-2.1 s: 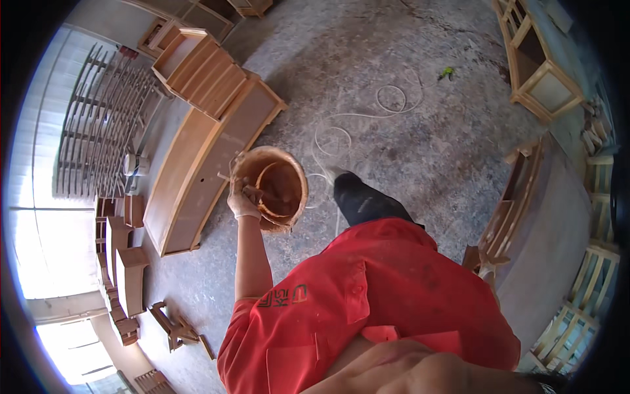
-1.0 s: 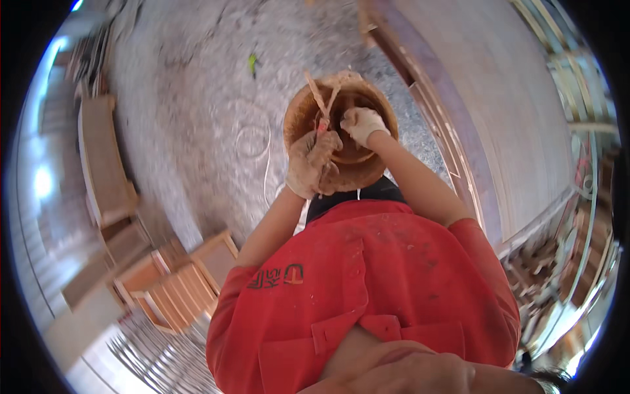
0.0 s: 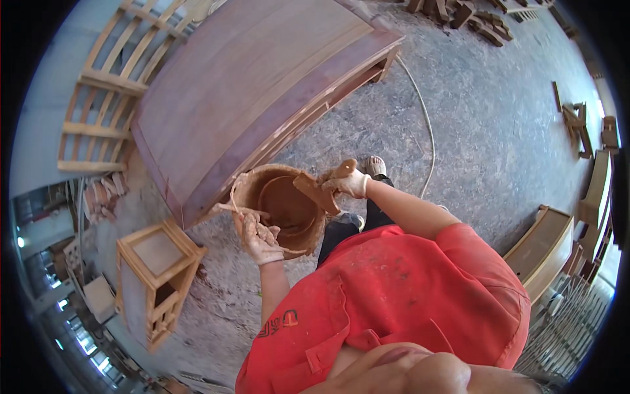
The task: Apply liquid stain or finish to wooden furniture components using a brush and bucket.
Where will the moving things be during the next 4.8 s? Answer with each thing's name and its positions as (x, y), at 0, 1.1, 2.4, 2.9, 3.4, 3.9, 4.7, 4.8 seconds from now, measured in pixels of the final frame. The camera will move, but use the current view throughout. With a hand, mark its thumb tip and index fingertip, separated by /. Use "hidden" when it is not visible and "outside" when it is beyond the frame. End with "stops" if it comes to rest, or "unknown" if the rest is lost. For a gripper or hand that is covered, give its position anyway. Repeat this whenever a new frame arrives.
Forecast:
stain-coated bucket: (279, 210) (332, 171) (249, 246) (245, 241) (247, 236) (247, 236) (245, 247) (246, 246)
wide wooden paintbrush: (321, 188) (423, 58) (205, 222) (211, 216) (218, 205) (253, 166) (255, 196) (255, 199)
left hand: (246, 219)/(247, 212) (302, 193)/(307, 195) (247, 250)/(248, 248) (232, 234)/(235, 232) (232, 228)/(235, 224) (230, 232)/(232, 231) stops
right hand: (326, 188)/(320, 187) (406, 54)/(414, 48) (201, 229)/(196, 225) (208, 221)/(205, 220) (219, 207)/(216, 207) (247, 168)/(249, 162) (239, 226)/(241, 222) (237, 227)/(237, 221)

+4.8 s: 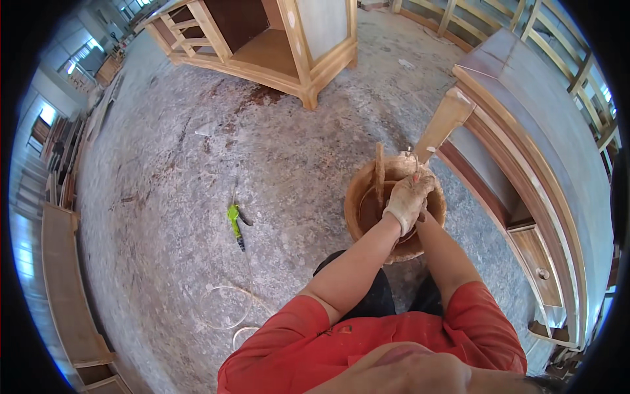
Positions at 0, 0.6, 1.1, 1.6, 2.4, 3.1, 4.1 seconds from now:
stain-coated bucket: (394, 209) (392, 196) (394, 199) (400, 203) (401, 203) (384, 198) (399, 207)
wide wooden paintbrush: (486, 231) (435, 224) (513, 209) (519, 189) (552, 237) (574, 340) (561, 363)
left hand: (428, 182)/(429, 185) (406, 153)/(403, 153) (392, 151)/(393, 152) (410, 166)/(410, 168) (407, 166)/(409, 168) (387, 155)/(389, 158) (411, 165)/(411, 165)
right hand: (409, 180)/(413, 180) (442, 224)/(437, 216) (515, 213)/(518, 204) (515, 185)/(518, 186) (556, 233)/(555, 232) (579, 339)/(578, 341) (559, 359)/(560, 356)

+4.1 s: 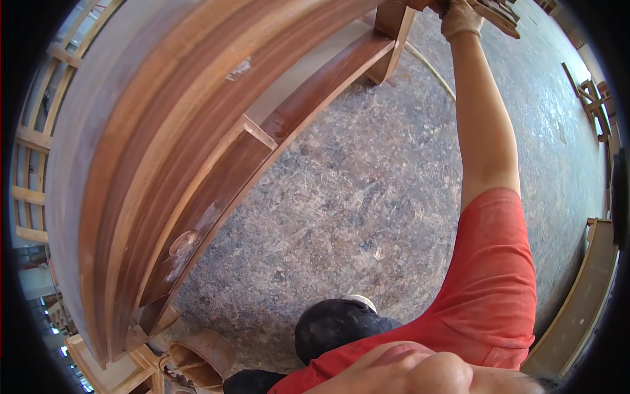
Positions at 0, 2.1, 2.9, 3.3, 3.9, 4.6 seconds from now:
stain-coated bucket: (200, 361) (201, 360) (202, 359) (201, 362) (198, 365) (198, 384)
wide wooden paintbrush: (472, 8) (370, 101) (286, 160) (302, 171) (160, 318) (171, 348)
left hand: (166, 369)/(167, 363) (169, 381)/(171, 379) (169, 371)/(174, 372) (172, 369)/(175, 369) (173, 376)/(172, 371) (171, 380)/(167, 374)
right hand: (460, 17)/(452, 12) (366, 93)/(368, 82) (280, 149)/(277, 133) (297, 166)/(292, 149) (154, 324)/(151, 318) (190, 357)/(191, 353)

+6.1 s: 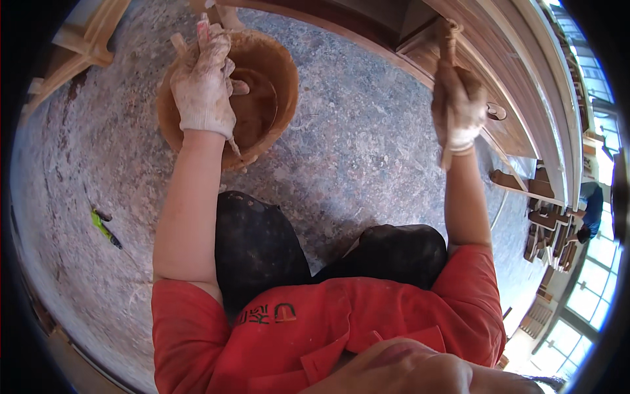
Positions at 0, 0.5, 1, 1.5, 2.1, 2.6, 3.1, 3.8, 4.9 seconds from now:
stain-coated bucket: (234, 98) (234, 103) (252, 99) (259, 103) (267, 102) (246, 102) (236, 102) (243, 98) (114, 138)
wide wooden paintbrush: (449, 74) (422, 89) (437, 108) (504, 179) (494, 172) (371, 83) (464, 145) (433, 120) (221, 17)
left hand: (219, 41)/(216, 33) (216, 44)/(212, 34) (214, 47)/(214, 33) (206, 47)/(210, 32) (214, 50)/(223, 32) (190, 59)/(196, 41) (179, 52)/(179, 39) (170, 63)/(176, 49) (103, 111)/(113, 105)
right hand: (434, 76)/(433, 75) (413, 91)/(412, 84) (422, 124)/(428, 105) (496, 180)/(499, 175) (497, 169)/(498, 164) (365, 83)/(365, 78) (457, 143)/(461, 139) (421, 122)/(428, 116) (228, 31)/(228, 25)

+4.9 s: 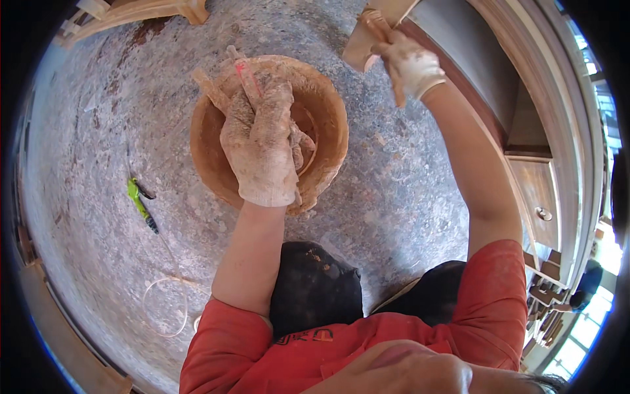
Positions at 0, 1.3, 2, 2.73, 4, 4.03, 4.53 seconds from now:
stain-coated bucket: (274, 133) (308, 122) (312, 130) (307, 136) (297, 126) (300, 125) (280, 126)
wide wooden paintbrush: (384, 44) (385, 85) (415, 84) (395, 53) (460, 198) (450, 196) (413, 225)
left hand: (275, 87)/(280, 85) (281, 120)/(279, 84) (279, 85)/(274, 74) (274, 91)/(267, 78) (236, 110)/(232, 91) (239, 105)/(236, 87) (198, 121)/(201, 116)
right hand: (388, 64)/(385, 56) (385, 79)/(386, 73) (408, 76)/(419, 61) (403, 70)/(406, 59) (460, 215)/(460, 201) (453, 215)/(454, 199) (412, 237)/(407, 226)

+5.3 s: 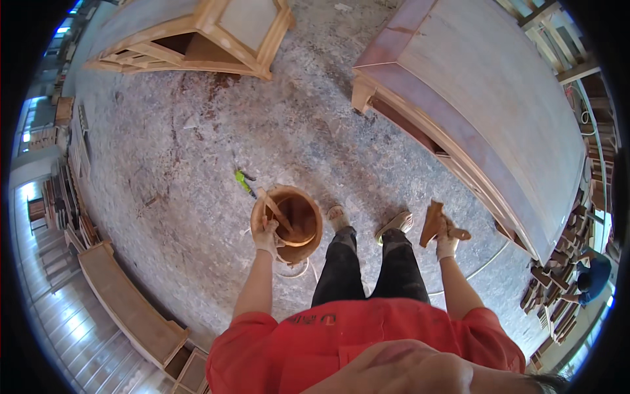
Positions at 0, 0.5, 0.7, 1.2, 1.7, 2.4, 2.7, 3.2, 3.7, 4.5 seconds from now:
stain-coated bucket: (287, 223) (231, 247) (213, 207) (223, 20) outside outside outside outside outside outside
wide wooden paintbrush: (438, 226) (437, 131) (365, 87) (303, 12) outside outside outside outside (350, 34) outside
left hand: (273, 222)/(270, 218) (207, 247)/(210, 246) (185, 216)/(190, 216) (202, 27)/(209, 27) outside unknown
right hand: (441, 220)/(438, 215) (433, 129)/(432, 128) (357, 94)/(359, 94) (301, 4)/(297, 9) outside outside outside outside (341, 34)/(339, 42) outside

